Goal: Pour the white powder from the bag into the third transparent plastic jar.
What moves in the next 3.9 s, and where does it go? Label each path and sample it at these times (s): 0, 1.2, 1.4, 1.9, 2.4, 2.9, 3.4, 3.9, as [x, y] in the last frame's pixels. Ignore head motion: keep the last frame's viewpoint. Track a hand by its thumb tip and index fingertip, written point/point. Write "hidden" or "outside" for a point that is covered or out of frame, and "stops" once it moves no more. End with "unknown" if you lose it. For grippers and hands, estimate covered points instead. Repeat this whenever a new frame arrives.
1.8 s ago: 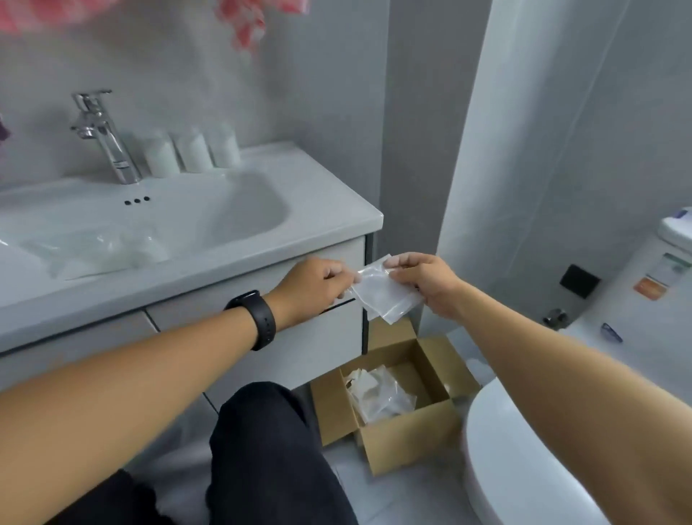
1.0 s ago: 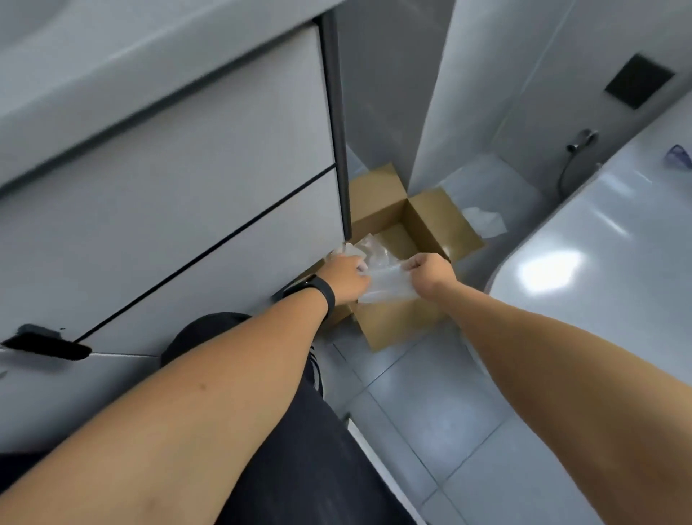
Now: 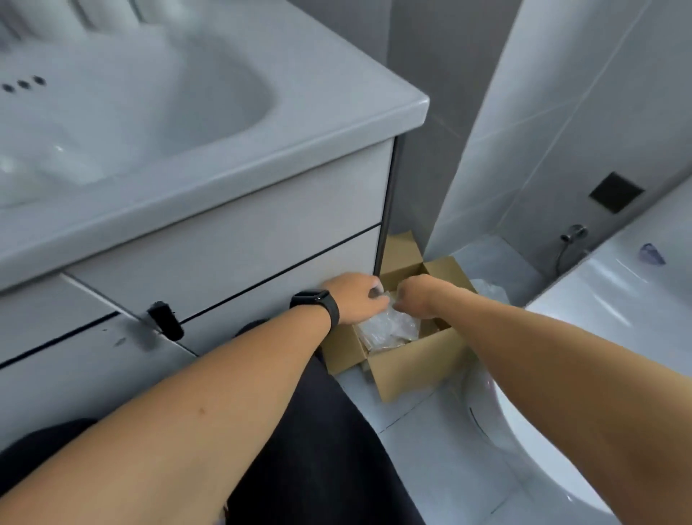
clear plastic jar of white powder: [65, 173] [65, 173] [65, 173] [65, 173] [63, 171] [60, 140] [28, 102] [21, 53]
clear plastic jar lid: hidden hidden hidden hidden hidden [55, 28] outside outside
left hand: [388, 296]/[383, 296] outside outside [60, 110]/[58, 89] [79, 178]/[71, 149] [79, 138]/[67, 116] [58, 96]/[43, 72] [63, 92]/[31, 63]
right hand: [396, 306]/[405, 306] [112, 106]/[130, 108] [92, 93]/[109, 96] outside/[120, 7] [172, 29]/[192, 13] [18, 55]/[40, 22] outside/[9, 47] outside

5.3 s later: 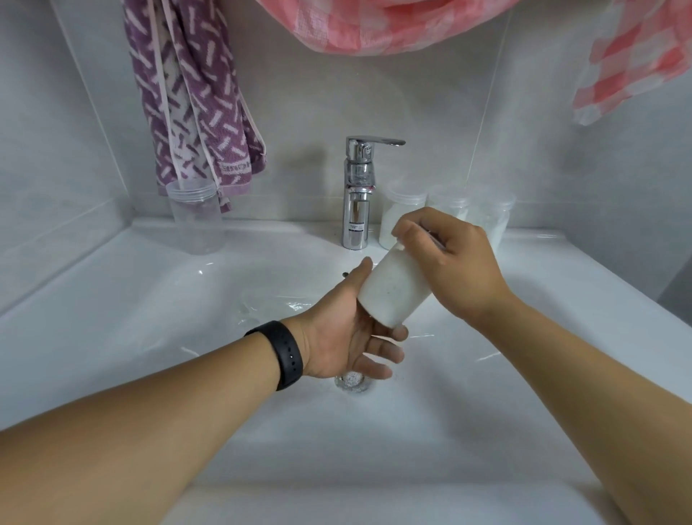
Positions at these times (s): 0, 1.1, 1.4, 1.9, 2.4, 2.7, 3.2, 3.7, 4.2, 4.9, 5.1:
clear plastic jar of white powder: [396, 285] [399, 275] [409, 274] [407, 269] [365, 282] [315, 245] [323, 214] stops
clear plastic jar lid: [428, 239] [431, 241] [432, 238] [435, 238] [365, 250] [308, 217] [319, 190] stops
clear plastic jar: [197, 220] [197, 220] [197, 220] [197, 220] [197, 220] [197, 220] [197, 220] [228, 219] [265, 219] [381, 290] [383, 279]
clear plastic jar lid: [191, 188] [191, 188] [191, 188] [191, 188] [191, 188] [191, 188] [191, 188] [226, 192] [265, 196] [414, 287] [420, 273]
left hand: [375, 258]/[413, 317] [371, 238]/[422, 283] [401, 249]/[407, 277] [431, 295]/[393, 259] [398, 291]/[367, 257] [348, 241]/[298, 225] [344, 229]/[305, 204] [236, 198]/[184, 160] [294, 221]/[251, 201] [396, 315]/[375, 260] [403, 300]/[377, 257]
right hand: [405, 225]/[395, 238] [428, 220]/[415, 233] [428, 223]/[419, 240] [438, 220]/[420, 230] [390, 245]/[384, 235] [385, 286]/[382, 271] [380, 291]/[373, 279] [353, 304]/[338, 284] [371, 277]/[362, 262] [407, 244]/[395, 284] [420, 240]/[403, 270]

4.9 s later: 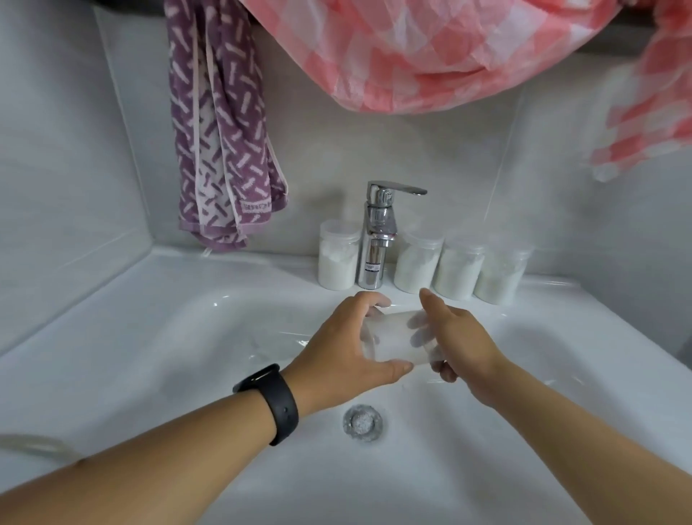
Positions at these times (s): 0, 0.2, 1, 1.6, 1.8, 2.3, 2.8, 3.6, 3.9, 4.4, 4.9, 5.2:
clear plastic jar: [397, 337] [401, 326] [404, 328] [410, 331] [414, 330] [416, 342] [373, 389] [368, 409] stops
clear plastic jar lid: [431, 336] [439, 322] [438, 315] [440, 311] [442, 301] [439, 283] [512, 302] [534, 310] [543, 313] stops
zip bag of white powder: [279, 344] [279, 344] [279, 344] [279, 344] [279, 344] [279, 344] [279, 344] [279, 344] [279, 344] [292, 386] [289, 386] [298, 338]
left hand: [413, 365]/[392, 305] [421, 350]/[394, 304] [418, 349]/[393, 318] [426, 352]/[401, 329] [404, 302]/[418, 373] [416, 326]/[427, 339] [386, 401]/[377, 342] [374, 366]/[370, 328] [313, 348]/[314, 342] [319, 344]/[304, 351] [311, 350]/[294, 347] [305, 258]/[291, 277]
right hand: [423, 290]/[409, 329] [437, 287]/[419, 315] [433, 283]/[418, 308] [439, 283]/[425, 309] [444, 269]/[424, 297] [442, 267]/[415, 282] [486, 292]/[517, 303] [533, 326]/[533, 306] [468, 301]/[465, 308] [387, 337]/[379, 333] stops

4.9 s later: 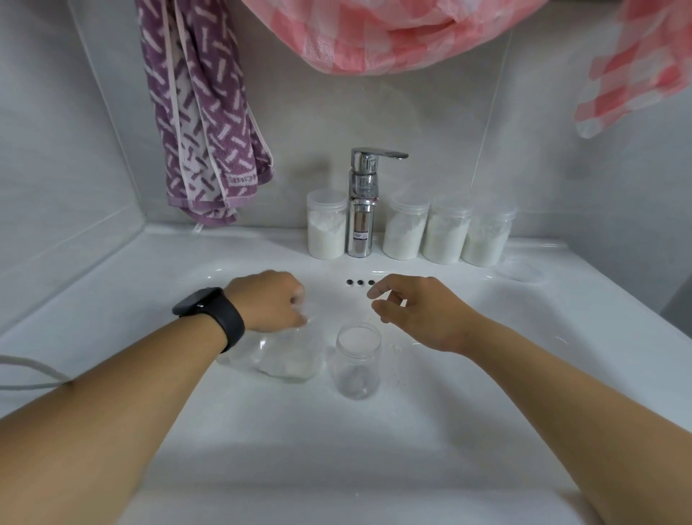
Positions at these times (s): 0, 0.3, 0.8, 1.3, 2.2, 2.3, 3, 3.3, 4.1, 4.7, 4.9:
zip bag of white powder: [283, 349] [287, 301] [351, 287] [332, 311] [391, 290] [410, 295] [290, 170] [344, 211] [385, 278] [399, 276] [399, 277]
left hand: [305, 316]/[287, 314] [292, 227]/[279, 245] [357, 213]/[371, 226] [367, 221]/[397, 269] [346, 249]/[351, 256] [346, 273]/[369, 242] [351, 237]/[332, 224] [373, 243]/[364, 233] [353, 275]/[335, 300] [354, 284]/[361, 301] [355, 287]/[361, 303]
right hand: [377, 300]/[368, 296] [379, 297]/[370, 295] [400, 212]/[392, 256] [378, 243]/[375, 284] [417, 242]/[433, 262] [423, 240]/[444, 256] [424, 222]/[391, 240] [403, 237]/[364, 245] [434, 249]/[421, 258] [446, 240]/[444, 261] [447, 239]/[447, 261]

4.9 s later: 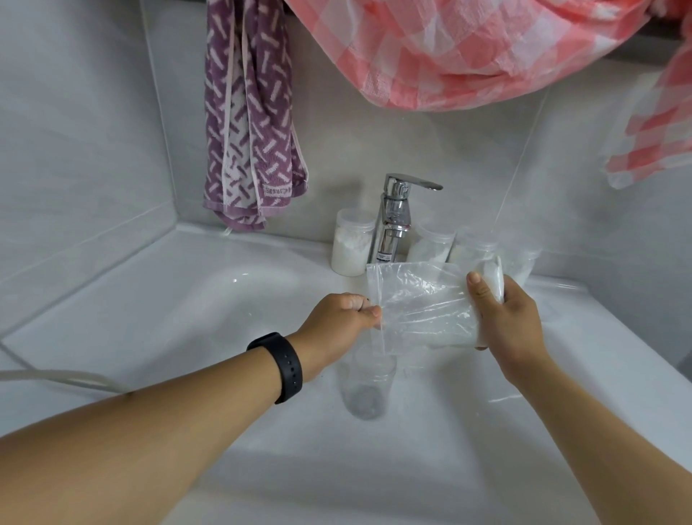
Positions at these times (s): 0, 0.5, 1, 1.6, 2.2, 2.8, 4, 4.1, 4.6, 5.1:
left hand: [377, 307]/[381, 324] [375, 289]/[383, 304] [379, 295]/[387, 310] [374, 298]/[382, 312] [376, 302]/[386, 313] [378, 303]/[387, 316] [377, 306]/[388, 319] [376, 305]/[387, 316] [378, 309]/[383, 314] [379, 310]/[384, 317]
right hand: [473, 271]/[470, 292] [472, 261]/[463, 281] [475, 268]/[472, 296] [480, 257]/[481, 290] [481, 255]/[482, 289] [482, 258]/[493, 298] [486, 257]/[495, 298] [487, 258]/[499, 300] [479, 261]/[502, 300] [485, 258]/[509, 299]

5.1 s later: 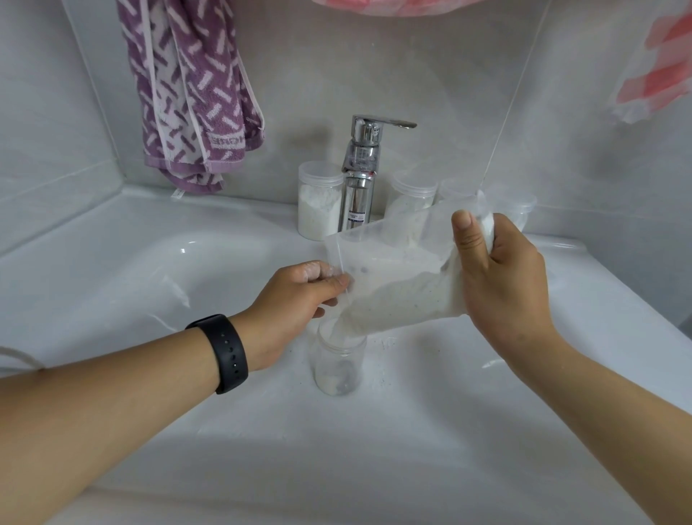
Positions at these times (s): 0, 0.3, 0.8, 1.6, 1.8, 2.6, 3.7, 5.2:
left hand: [345, 276]/[351, 284] [346, 275]/[351, 283] [342, 268]/[352, 286] [336, 265]/[350, 280] [336, 266]/[350, 280] stops

